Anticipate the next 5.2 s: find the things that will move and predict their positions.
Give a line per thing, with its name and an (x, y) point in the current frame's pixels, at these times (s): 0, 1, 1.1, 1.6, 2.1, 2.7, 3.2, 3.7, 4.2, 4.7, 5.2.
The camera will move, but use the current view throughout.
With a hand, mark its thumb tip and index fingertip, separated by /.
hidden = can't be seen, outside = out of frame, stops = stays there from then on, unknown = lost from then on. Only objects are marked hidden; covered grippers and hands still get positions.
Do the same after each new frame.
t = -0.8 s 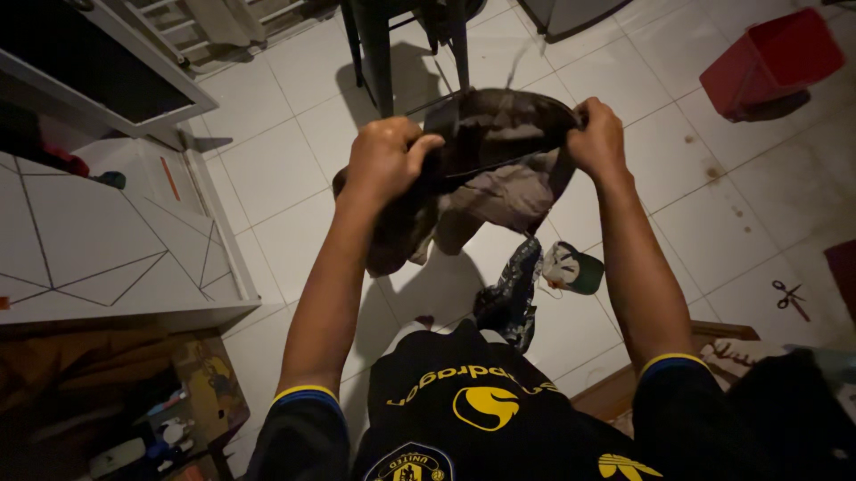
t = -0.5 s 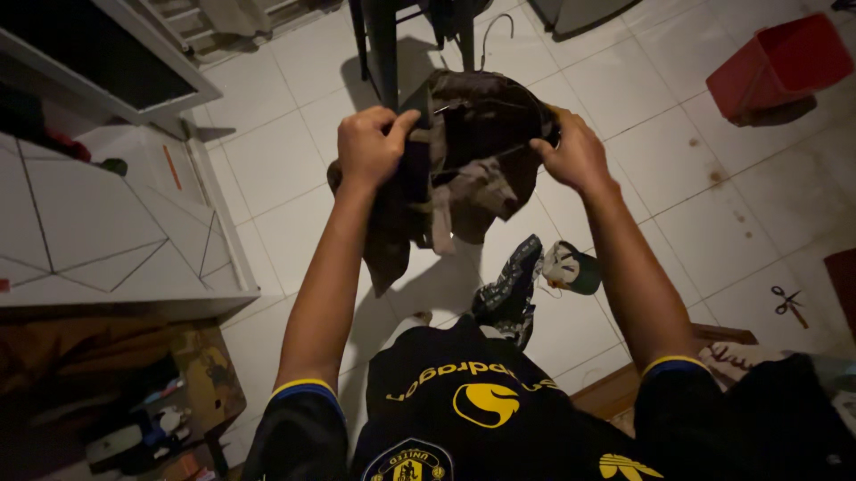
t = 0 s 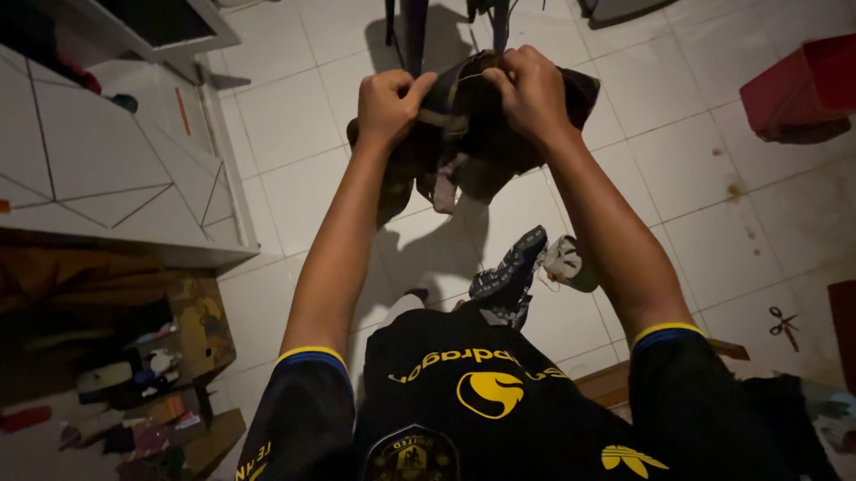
brown shorts on a wire hanger: (461, 134) (328, 77) (312, 64) (232, 35) outside outside outside outside outside outside outside
left hand: (435, 76)/(413, 93) (290, 8)/(282, 20) outside/(269, 13) outside outside outside outside outside outside outside outside
right hand: (488, 73)/(502, 69) (304, 14)/outside (283, 22)/(288, 18) (223, 11)/(241, 6) outside outside outside outside outside outside outside

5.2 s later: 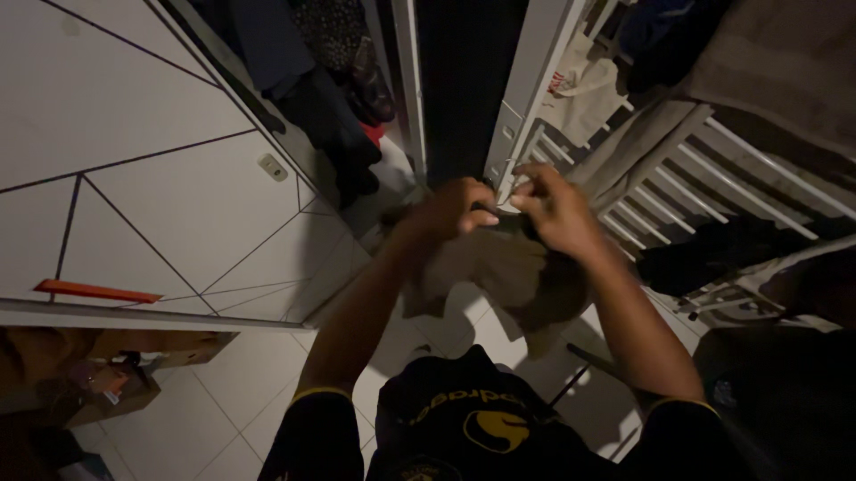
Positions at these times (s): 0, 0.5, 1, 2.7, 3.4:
brown shorts on a wire hanger: (488, 265) (476, 239) (457, 218) outside (363, 33)
left hand: (490, 223)/(491, 208) (444, 172)/(441, 163) (429, 126)/(418, 96) (347, 50)/(328, 40) (348, 126)/(333, 125)
right hand: (517, 203)/(526, 180) (520, 241)/(541, 216) (500, 202)/(494, 210) unknown

